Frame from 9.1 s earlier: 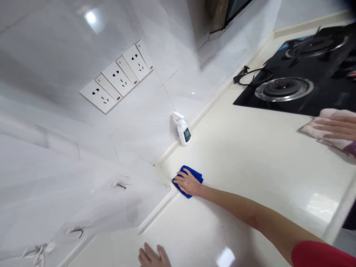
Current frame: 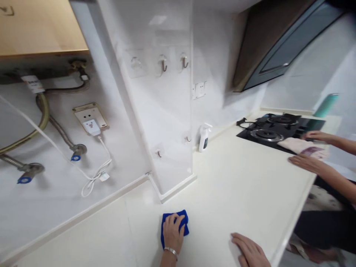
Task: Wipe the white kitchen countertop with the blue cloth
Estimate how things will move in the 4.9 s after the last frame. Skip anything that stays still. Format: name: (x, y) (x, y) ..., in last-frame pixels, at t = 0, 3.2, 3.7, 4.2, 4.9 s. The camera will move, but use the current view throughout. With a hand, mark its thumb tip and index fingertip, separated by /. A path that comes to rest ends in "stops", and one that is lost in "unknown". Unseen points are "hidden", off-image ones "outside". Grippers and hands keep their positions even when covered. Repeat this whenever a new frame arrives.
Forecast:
blue cloth: (175, 226) (145, 194) (144, 190) (153, 213) (206, 234)
left hand: (181, 226)/(184, 217) (152, 189)/(150, 183) (150, 186)/(148, 181) (161, 207)/(155, 199) (216, 238)/(207, 220)

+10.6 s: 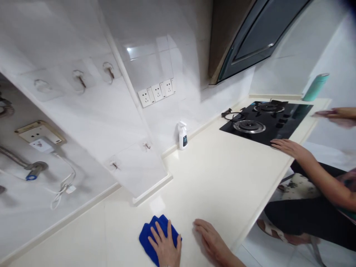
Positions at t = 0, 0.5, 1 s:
blue cloth: (159, 237) (124, 256) (106, 237)
left hand: (176, 236)/(168, 222) (140, 248)/(130, 237) (120, 230)/(113, 221)
right hand: (204, 236)/(194, 229) (203, 242)/(194, 232) (205, 243)/(196, 230)

